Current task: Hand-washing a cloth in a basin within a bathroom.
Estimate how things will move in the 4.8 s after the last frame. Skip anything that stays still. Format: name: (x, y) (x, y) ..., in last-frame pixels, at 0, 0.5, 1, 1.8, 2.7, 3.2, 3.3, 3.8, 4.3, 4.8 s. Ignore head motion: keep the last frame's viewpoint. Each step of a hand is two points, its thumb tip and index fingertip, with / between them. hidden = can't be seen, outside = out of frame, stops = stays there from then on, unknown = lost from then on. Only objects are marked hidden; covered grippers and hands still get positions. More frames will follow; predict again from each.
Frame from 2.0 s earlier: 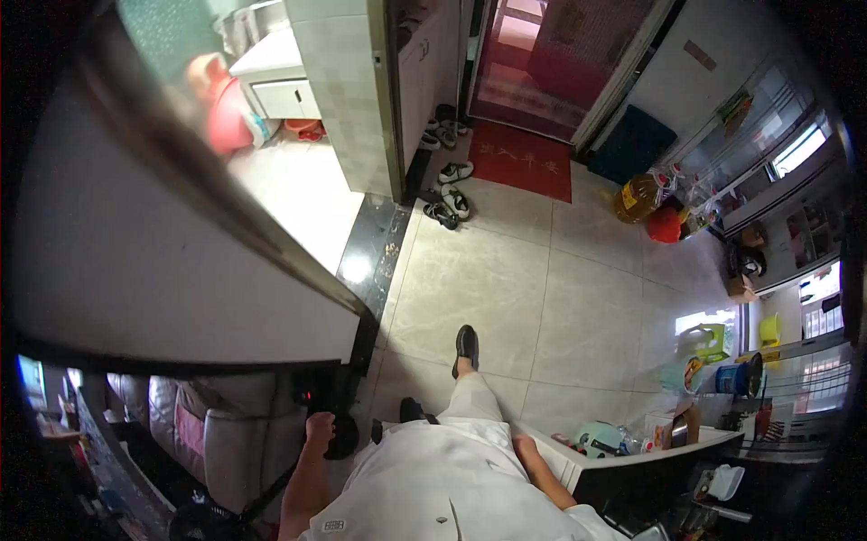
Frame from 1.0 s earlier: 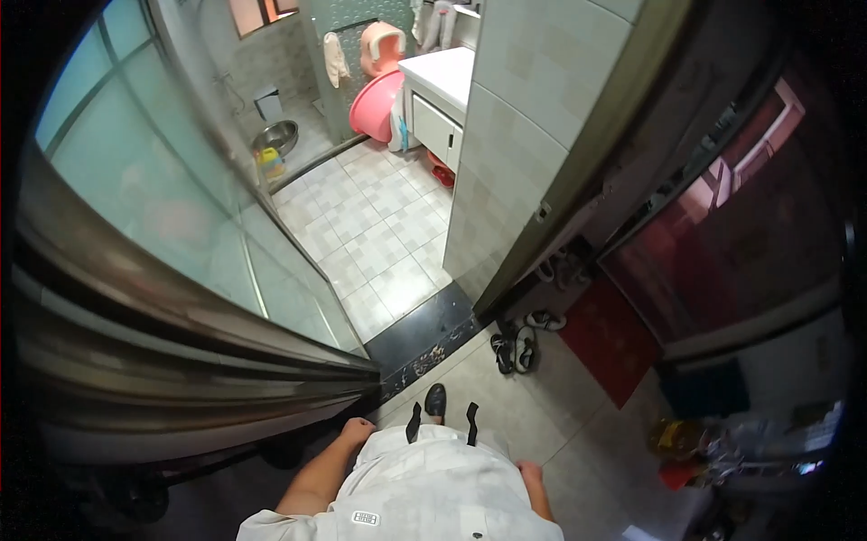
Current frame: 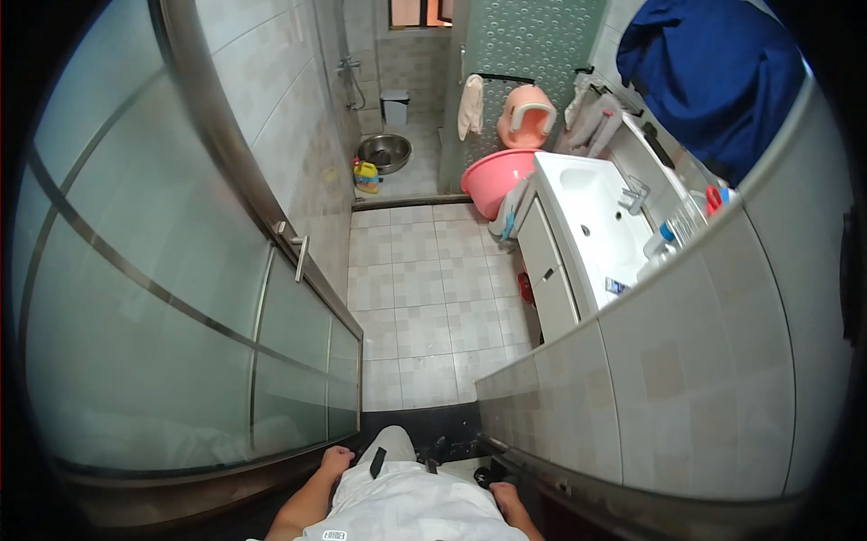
left hand: (352, 457)/(349, 457) (356, 402)/(351, 402) (412, 292)/(409, 294) (362, 288)/(360, 295) (360, 162)/(359, 165) (352, 202)/(352, 208) (356, 195)/(356, 200) (360, 151)/(359, 155) (363, 132)/(363, 135) (394, 137)/(396, 140)
right hand: (489, 487)/(486, 489) (501, 440)/(500, 442) (491, 357)/(489, 361) (487, 241)/(488, 242) (466, 192)/(464, 199) (462, 176)/(462, 184) (463, 184)/(464, 190) (447, 168)/(447, 174) (448, 155)/(448, 160) (471, 136)/(473, 140)

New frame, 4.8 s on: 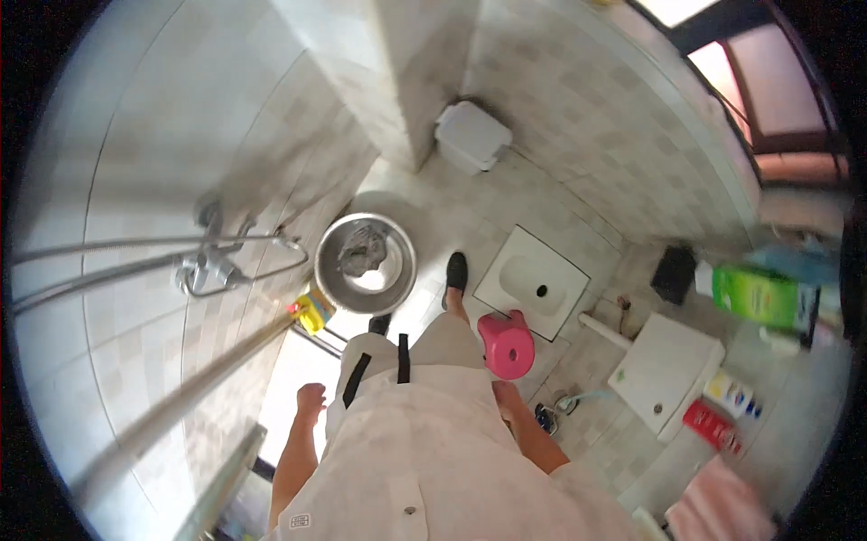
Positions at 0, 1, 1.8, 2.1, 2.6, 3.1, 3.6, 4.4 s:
left hand: (323, 387)/(326, 389) (373, 410)/(377, 408) (418, 408)/(421, 406) (431, 414)/(433, 412) stops
right hand: (485, 393)/(488, 388) (438, 288)/(442, 282) (385, 258)/(388, 254) (327, 225)/(332, 220) (313, 223)/(319, 216) (323, 213)/(322, 209) (321, 210)/(319, 205) (318, 207)/(318, 204)

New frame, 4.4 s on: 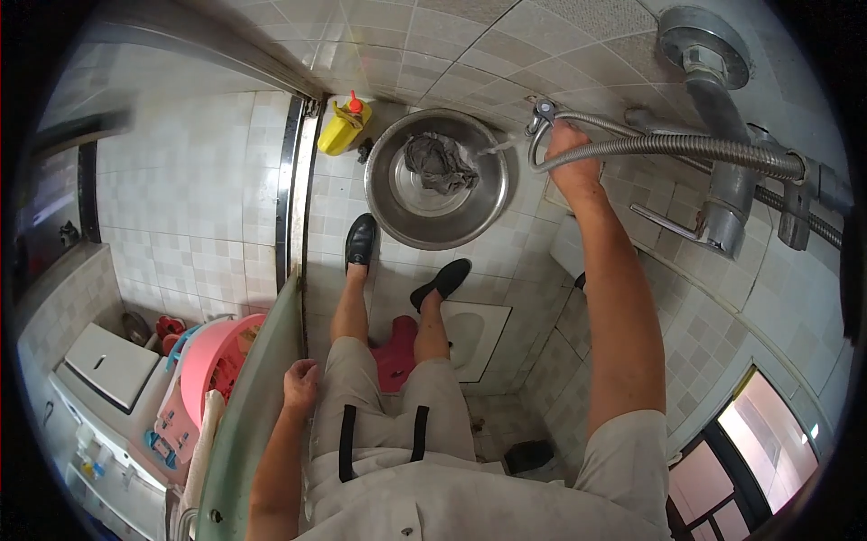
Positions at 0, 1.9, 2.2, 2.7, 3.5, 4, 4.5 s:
small pink plastic stool: (394, 354) (394, 354) (398, 354) (391, 365) (387, 327) stops
small metal tap handle: (546, 112) hidden hidden hidden (556, 88) stops
left hand: (316, 368)/(315, 365) (389, 262)/(389, 255) (399, 262)/(397, 251) (414, 250)/(418, 231) (421, 229)/(419, 213) (374, 168)/(366, 158) (349, 109)/(336, 95)
right hand: (558, 139)/(558, 136) (412, 338)/(417, 339) (383, 360)/(385, 357) (361, 369)/(361, 361) (402, 281)/(412, 272) (425, 295)/(434, 286) (438, 292)/(449, 283)

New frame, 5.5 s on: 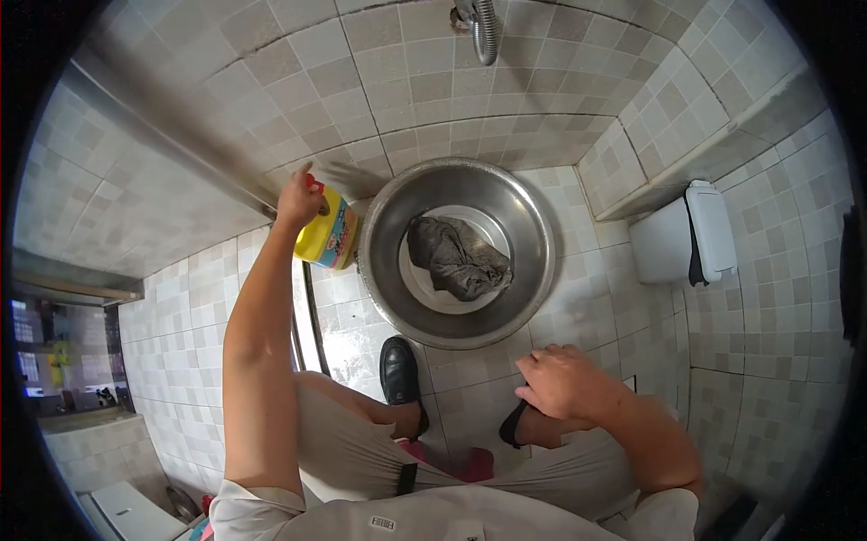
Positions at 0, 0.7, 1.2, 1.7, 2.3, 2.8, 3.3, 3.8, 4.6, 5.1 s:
dark gray cloth: (458, 258) (468, 263) (467, 258) (468, 267) (465, 268) (479, 254) (488, 240) (499, 231) (490, 224) (483, 245)
left hand: (315, 190)/(313, 169) (450, 264)/(452, 258) (462, 283)/(459, 276) (474, 238)/(470, 225) (429, 235)/(437, 214) (413, 225)/(411, 217) (403, 212)/(401, 207) (418, 189)/(414, 195) (413, 179)/(402, 184) (424, 197)/(402, 204)
right hand: (523, 392)/(534, 376) (511, 385)/(520, 368) (521, 363)/(533, 351) (484, 243)/(483, 228) (489, 215)/(487, 216) (548, 200)/(542, 202) (580, 193)/(569, 194) (614, 176)/(604, 179) (601, 182)/(593, 184) (567, 201)/(559, 210)

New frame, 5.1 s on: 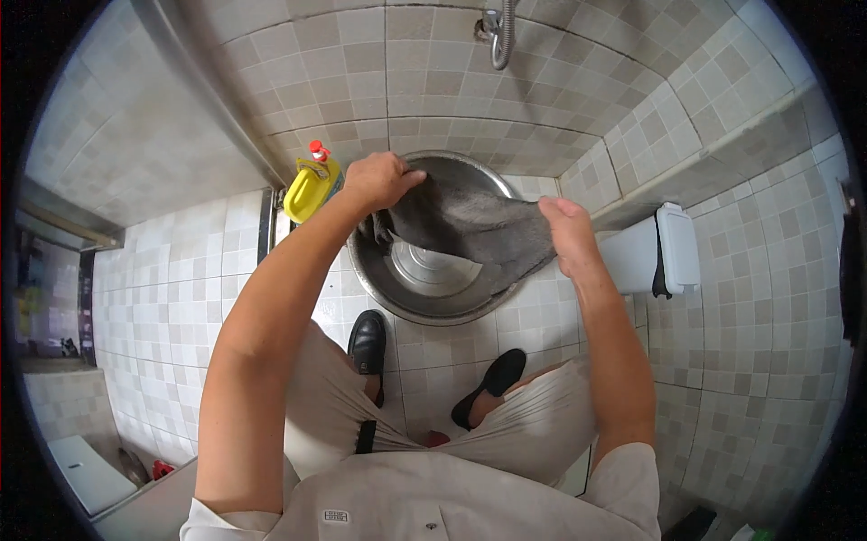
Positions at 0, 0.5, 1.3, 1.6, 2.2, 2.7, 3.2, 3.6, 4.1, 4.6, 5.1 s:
dark gray cloth: (467, 227) (443, 249) (432, 244) (424, 247) stops
yellow detergent jug with red pump: (312, 188) (312, 188) (312, 188) (322, 198) (310, 218) (428, 314) (465, 352) (460, 340) (434, 327) (430, 317) (431, 318)
left hand: (422, 177)/(400, 182) (396, 174)/(393, 171) (309, 136)/(298, 140) (319, 186)/(307, 184) (322, 173)/(299, 184) (417, 263)/(394, 256) (490, 354)/(469, 331) (490, 335)/(465, 314) (484, 331)/(457, 307) (476, 317)/(455, 296) (480, 318)/(463, 296)
right hand: (547, 199)/(539, 207) (517, 210)/(520, 215) (450, 289)/(454, 288) (460, 324)/(466, 316) (469, 260)/(477, 259) (450, 240)/(455, 215) (492, 310)/(480, 299) (482, 284)/(469, 270) (468, 277)/(476, 263) (477, 265)/(464, 272) (482, 261)/(467, 268)

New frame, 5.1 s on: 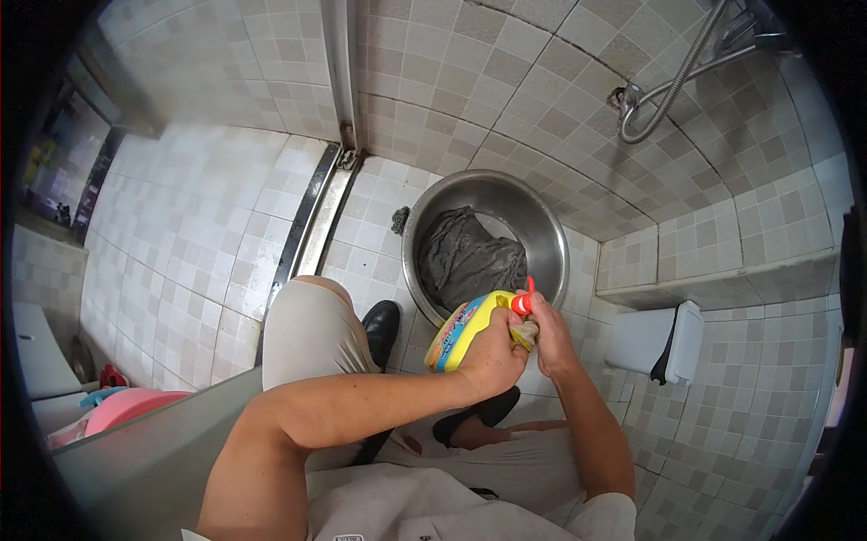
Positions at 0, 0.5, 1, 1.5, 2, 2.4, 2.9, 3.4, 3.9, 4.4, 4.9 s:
yellow detergent jug with red pump: (473, 331) (469, 345) (471, 343) (491, 345) (490, 352) (508, 312) (381, 159) (379, 168) stops
left hand: (521, 347)/(512, 321) (509, 354)/(499, 328) (522, 360)/(515, 335) (543, 370)/(542, 346) (542, 378)/(542, 356) (528, 308)/(524, 275) (402, 141)/(397, 122) (369, 148)/(369, 131) (387, 180)/(400, 150) (452, 301)/(443, 287) (448, 296)/(438, 283)
right hand: (538, 296)/(517, 297) (523, 300)/(500, 301) (540, 309)/(515, 308) (568, 325)/(542, 319) (567, 338)/(544, 331) (590, 311)/(559, 304) (548, 335)/(535, 339) (529, 359)/(523, 358) (493, 300)/(495, 301) (488, 249)/(499, 239) (507, 263)/(520, 260)

